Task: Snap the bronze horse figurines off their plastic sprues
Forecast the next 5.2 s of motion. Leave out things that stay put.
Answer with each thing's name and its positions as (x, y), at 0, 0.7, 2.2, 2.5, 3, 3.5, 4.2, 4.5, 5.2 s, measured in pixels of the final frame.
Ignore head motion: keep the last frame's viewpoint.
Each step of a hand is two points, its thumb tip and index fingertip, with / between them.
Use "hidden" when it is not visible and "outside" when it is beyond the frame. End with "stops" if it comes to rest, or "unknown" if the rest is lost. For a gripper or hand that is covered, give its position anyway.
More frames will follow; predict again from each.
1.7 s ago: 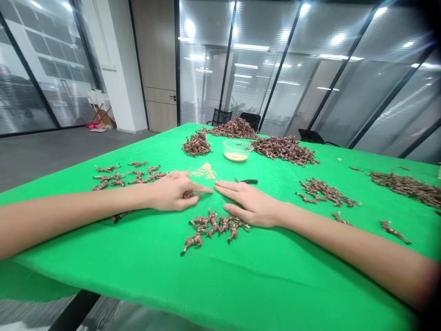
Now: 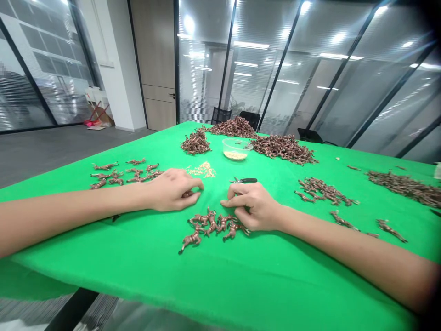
bronze horse figurine: (187, 194) (189, 193) (194, 202) (194, 202) (191, 193) (197, 202) hidden hidden hidden
left hand: (198, 195)/(202, 192) (200, 195)/(202, 193) (209, 207)/(202, 204) (210, 208)/(203, 204) (208, 200)/(203, 197) (216, 205)/(206, 204) (210, 206)/(214, 202) (209, 205)/(211, 201) (209, 204)/(205, 204)
right hand: (238, 208)/(223, 211) (223, 198)/(227, 200) (210, 216)/(216, 213) (211, 219)/(217, 211) (211, 203)/(218, 202) (209, 204)/(215, 202) (210, 207)/(214, 205) (209, 207)/(215, 205) (209, 203)/(216, 206)

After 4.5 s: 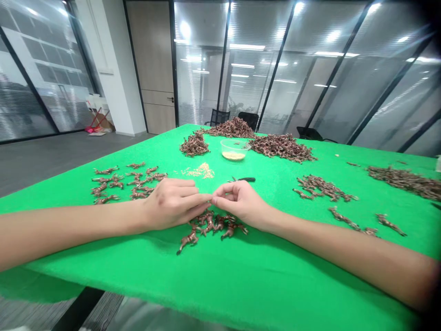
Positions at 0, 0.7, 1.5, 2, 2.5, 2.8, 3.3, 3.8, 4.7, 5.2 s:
left hand: (207, 205)/(209, 201) (206, 204)/(203, 204) stops
right hand: (206, 206)/(213, 204) (206, 203)/(214, 206) (212, 200)/(214, 206) (212, 201)/(214, 205) (212, 199)/(214, 205) (211, 199)/(214, 205) (211, 202)/(214, 207) (212, 205)/(214, 211) stops

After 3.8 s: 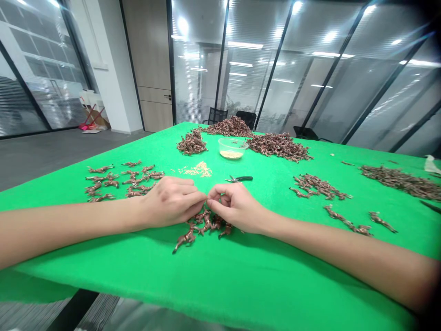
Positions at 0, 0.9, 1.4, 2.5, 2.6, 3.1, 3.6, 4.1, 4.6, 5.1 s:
left hand: (204, 201)/(199, 203) (205, 201)/(199, 204) (204, 202)/(198, 203) (204, 202)/(199, 204) (203, 201)/(200, 202) (195, 189)/(192, 189) (197, 198)/(181, 201) (196, 200)/(183, 200) (193, 209)/(193, 206) (196, 212)/(205, 200)

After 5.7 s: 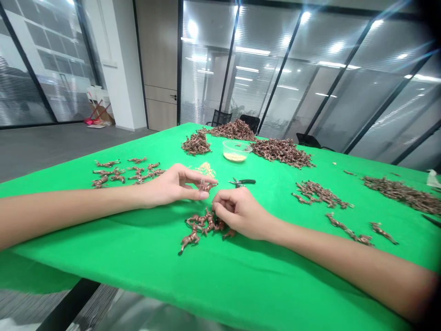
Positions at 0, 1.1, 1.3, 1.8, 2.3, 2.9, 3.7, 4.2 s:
bronze horse figurine: (204, 187) (212, 192) (212, 195) (211, 197) (211, 196) (213, 192) (214, 194) (214, 196)
left hand: (209, 199)/(217, 184) (214, 193)/(216, 202) (214, 199)/(216, 207) (213, 208)/(214, 210) (212, 207)/(215, 207) (213, 204)/(220, 193) (215, 204)/(225, 197) (215, 200)/(224, 200)
right hand: (217, 209)/(219, 218) (218, 204)/(220, 214) (217, 204)/(220, 214) (217, 204)/(222, 215) (217, 205)/(220, 215) (218, 203)/(222, 213) (219, 200)/(220, 209) (221, 199)/(221, 209)

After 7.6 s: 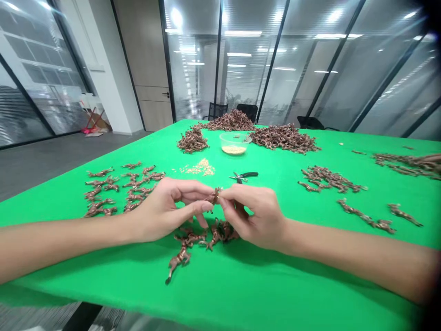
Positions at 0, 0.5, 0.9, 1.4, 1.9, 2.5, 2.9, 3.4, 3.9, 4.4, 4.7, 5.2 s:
left hand: (213, 207)/(218, 198) (214, 207)/(220, 204) (213, 220)/(219, 209) (213, 220)/(218, 208) (217, 218)/(221, 206) (214, 217)/(220, 205) (214, 217)/(221, 203) (214, 216)/(221, 202) (214, 217)/(222, 205) stops

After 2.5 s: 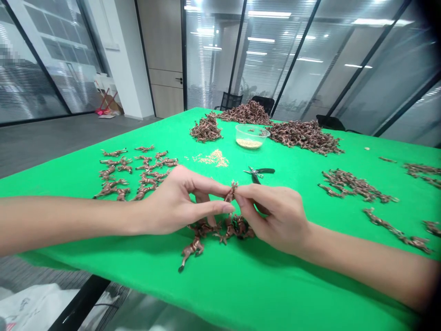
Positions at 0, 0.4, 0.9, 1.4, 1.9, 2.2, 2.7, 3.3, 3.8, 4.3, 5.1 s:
bronze horse figurine: (230, 194) (230, 193) (230, 193) (230, 192) (230, 192) (228, 193) (229, 194) (230, 193) (229, 193) (225, 180) (224, 183)
left hand: (234, 211)/(239, 199) (234, 211)/(240, 197) (233, 209)/(240, 196) (233, 210)/(241, 198) (232, 210)/(238, 199) (231, 210)/(238, 198) (231, 210)/(238, 200) (232, 208)/(241, 198) (232, 209)/(235, 204) (229, 194)/(229, 184) (223, 190)/(226, 186)
right hand: (241, 198)/(237, 208) (241, 199)/(236, 207) (240, 198)/(236, 204) (240, 197)/(236, 205) (239, 199)/(234, 204) (237, 200)/(235, 206) (238, 199)/(235, 205) (238, 199)/(236, 205) (238, 201)/(233, 203) (242, 200)/(232, 204) (242, 214)/(246, 227)

